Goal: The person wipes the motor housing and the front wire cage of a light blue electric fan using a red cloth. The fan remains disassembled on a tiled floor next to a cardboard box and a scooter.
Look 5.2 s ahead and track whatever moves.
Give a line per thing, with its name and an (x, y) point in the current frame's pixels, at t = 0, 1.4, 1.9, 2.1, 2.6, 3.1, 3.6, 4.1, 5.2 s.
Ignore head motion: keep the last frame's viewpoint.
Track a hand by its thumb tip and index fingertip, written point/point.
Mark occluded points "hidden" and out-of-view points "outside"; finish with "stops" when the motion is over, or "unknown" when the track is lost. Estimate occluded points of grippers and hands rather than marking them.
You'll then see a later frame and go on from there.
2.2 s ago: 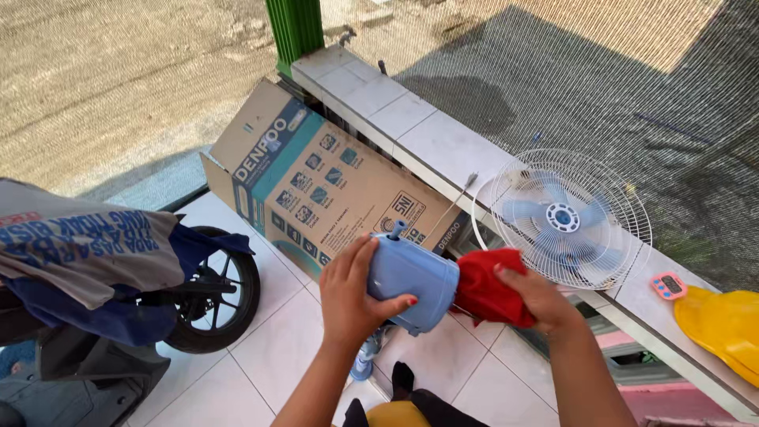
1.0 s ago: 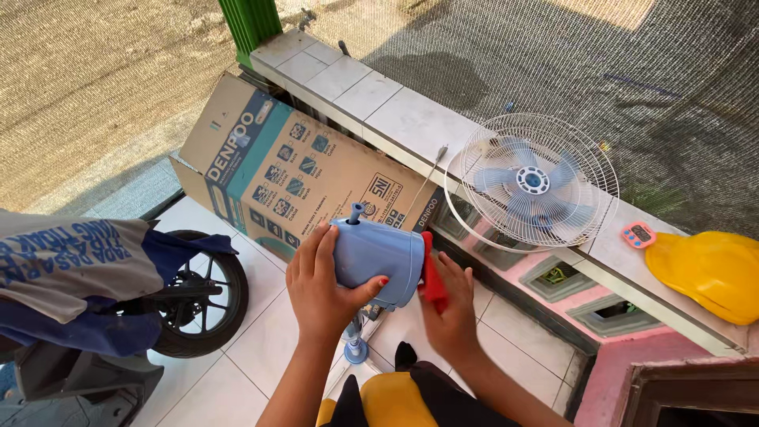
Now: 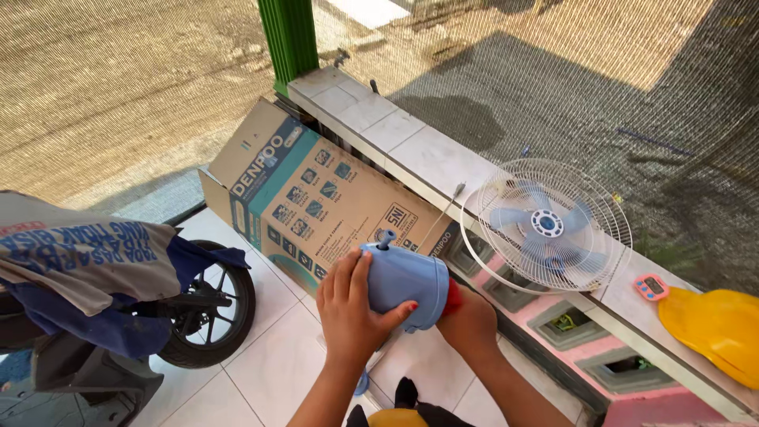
red cloth: (453, 297) (453, 288) (450, 318) (453, 323) (435, 241) (430, 230) (428, 227) (424, 228) (406, 267)
light blue fan motor housing on stand: (406, 285) (394, 282) (401, 284) (410, 277) (403, 281) (377, 275) (380, 280) (399, 272) (367, 275)
left hand: (413, 302)/(364, 255) (404, 301)/(353, 253) (409, 298)/(359, 254) (414, 292)/(365, 252) (414, 295)/(355, 258) (378, 335)/(331, 321) (372, 327)/(344, 318) (383, 320)/(305, 253) (395, 284)/(330, 252)
right hand: (429, 305)/(439, 294) (439, 288)/(434, 278) (445, 274)/(423, 287) (457, 279)/(437, 293) (433, 274)/(418, 234) (416, 271)/(403, 220) (431, 279)/(393, 221) (437, 283)/(388, 226) (406, 303)/(401, 248)

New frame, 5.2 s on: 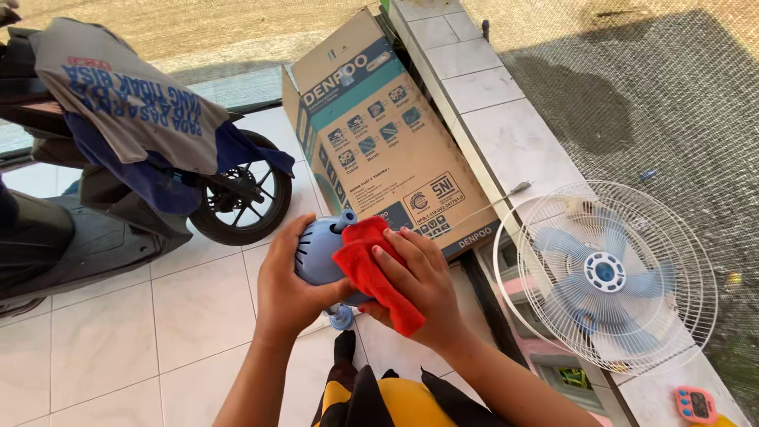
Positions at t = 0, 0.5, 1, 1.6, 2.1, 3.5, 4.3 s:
red cloth: (375, 270) (365, 248) (388, 226) (347, 229) (342, 264) (403, 319) (414, 339)
light blue fan motor housing on stand: (334, 259) (321, 252) (335, 247) (335, 230) (329, 231) (321, 223) (300, 181)
left hand: (358, 282)/(309, 217) (350, 267)/(284, 221) (338, 257)/(293, 203) (340, 294)/(304, 275) (324, 292)/(300, 270) (325, 283)/(298, 281) (314, 261)/(280, 254)
right hand: (358, 307)/(377, 248) (355, 287)/(358, 227) (376, 250)/(370, 213) (358, 256)/(352, 214) (350, 284)/(341, 259) (407, 323)/(402, 313) (415, 341)/(411, 331)

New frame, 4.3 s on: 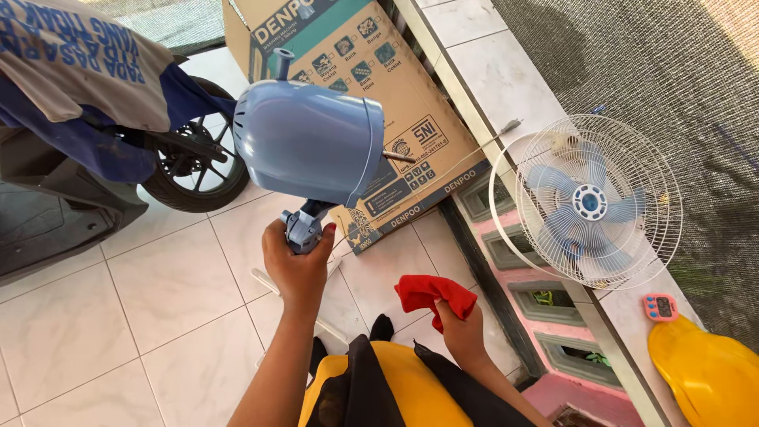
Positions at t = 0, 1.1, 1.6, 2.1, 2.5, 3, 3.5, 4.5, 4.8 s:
red cloth: (435, 295) (432, 247) (409, 322) (398, 308) (387, 284) (376, 303) (382, 326) (329, 367) (310, 420)
light blue fan motor housing on stand: (308, 140) (294, 144) (364, 223) (356, 224) (322, 230) (342, 241) (340, 279) outside outside
left hand: (333, 228)/(293, 225) (345, 235)/(310, 226) (395, 313)/(373, 280) (377, 322)/(357, 282) (247, 301)/(195, 274) (357, 245)/(311, 223) (353, 295)/(305, 275) outside outside
right hand: (438, 297)/(431, 289) (440, 251)/(433, 238) (400, 345)/(404, 317) (387, 322)/(384, 313) (396, 274)/(376, 279) (367, 278)/(356, 284) (370, 298)/(363, 313) (327, 382)/(326, 350) outside/(290, 413)

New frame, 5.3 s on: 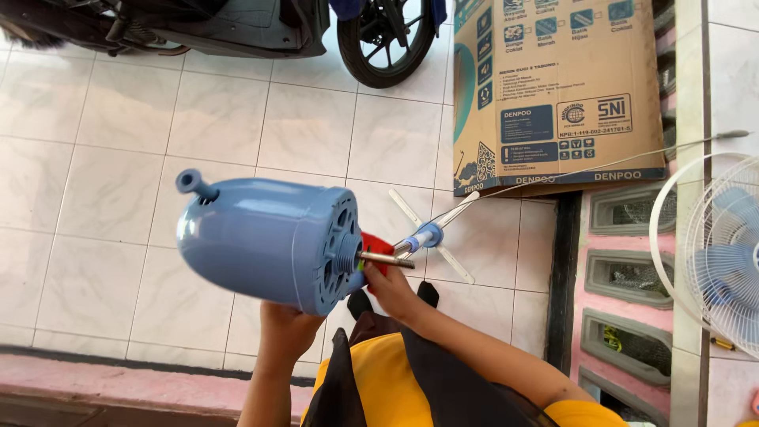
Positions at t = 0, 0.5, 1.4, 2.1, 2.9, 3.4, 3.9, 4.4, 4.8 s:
red cloth: (376, 253) (383, 274) (390, 282) (531, 228) (579, 254) (743, 274) (622, 245) (620, 262) (604, 293)
light blue fan motor housing on stand: (270, 243) (282, 241) (291, 236) (356, 204) (496, 246) (584, 269) (548, 264) (538, 251) (531, 228)
left hand: (330, 296)/(322, 282) (339, 296)/(332, 284) (347, 290)/(336, 279) (388, 284)/(372, 256) (481, 235)/(441, 142) (585, 269)/(546, 196) (553, 261)/(528, 198) (526, 254)/(524, 198) (499, 219)/(504, 179)
right hand: (365, 269)/(358, 256) (367, 281)/(362, 266) (381, 299)/(379, 277) (498, 252)/(521, 214) (539, 256)/(572, 243) (711, 292)/outside (582, 270)/(627, 229) (564, 282)/(635, 256) (521, 292)/(591, 276)

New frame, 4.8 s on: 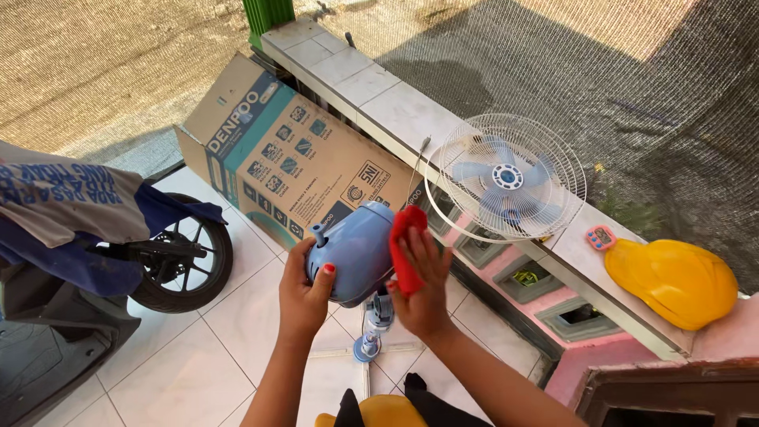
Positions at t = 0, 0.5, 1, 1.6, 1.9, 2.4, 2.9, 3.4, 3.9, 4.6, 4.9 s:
red cloth: (407, 247) (333, 205) (365, 192) (396, 233) (344, 297) (354, 281) (417, 294) (358, 241) (350, 228) (425, 320) (455, 310)
light blue fan motor housing on stand: (353, 253) (364, 263) (367, 257) (351, 253) (353, 242) (363, 238) (362, 250) (364, 255) (340, 256) (357, 234) (368, 227)
left hand: (331, 265)/(318, 244) (348, 272)/(327, 246) (347, 266)/(326, 242) (328, 261)/(310, 241) (324, 259)/(304, 237) (334, 265)/(314, 240) (335, 265)/(314, 243) (349, 271)/(330, 247) (324, 269)/(309, 244) (343, 251)/(290, 217) (374, 260)/(323, 225)
right hand: (381, 287)/(393, 246) (336, 218)/(356, 220) (360, 203)/(361, 200) (389, 270)/(392, 230) (339, 334)/(329, 305) (341, 327)/(341, 286) (434, 295)/(412, 280) (359, 274)/(343, 247) (350, 270)/(342, 234) (452, 309)/(423, 303) (468, 302)/(448, 296)

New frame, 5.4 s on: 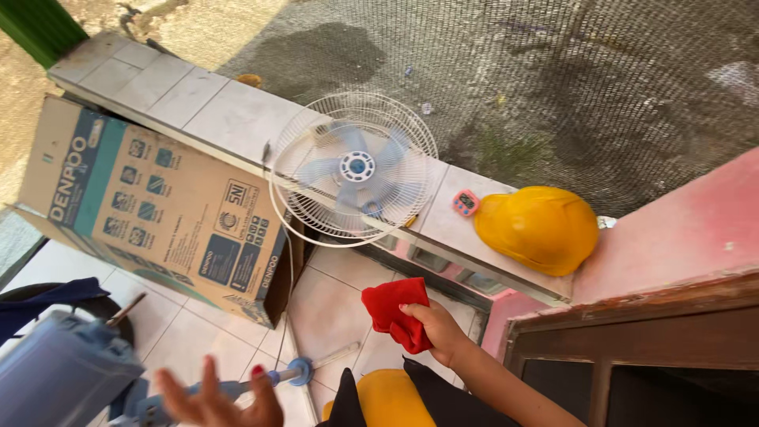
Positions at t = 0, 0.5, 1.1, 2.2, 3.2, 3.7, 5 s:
red cloth: (396, 311) (460, 314) (453, 256) (473, 191) (479, 187) (461, 153) (459, 130)
white front wire fan cage: (357, 166) (357, 166) (357, 166) (379, 136) (384, 140) (397, 143) (403, 152)
left hand: (251, 368)/(206, 360) (387, 308)/(374, 277) (368, 261)/(366, 249) (356, 154)/(360, 149) (323, 159)/(336, 165) (369, 150)/(346, 128) (373, 155)/(352, 137)
right hand: (404, 306)/(391, 298) (470, 308)/(459, 305) (460, 251)/(452, 252) (484, 187)/(481, 185) (490, 180)/(483, 180) (469, 148)/(459, 146) (459, 132)/(451, 129)

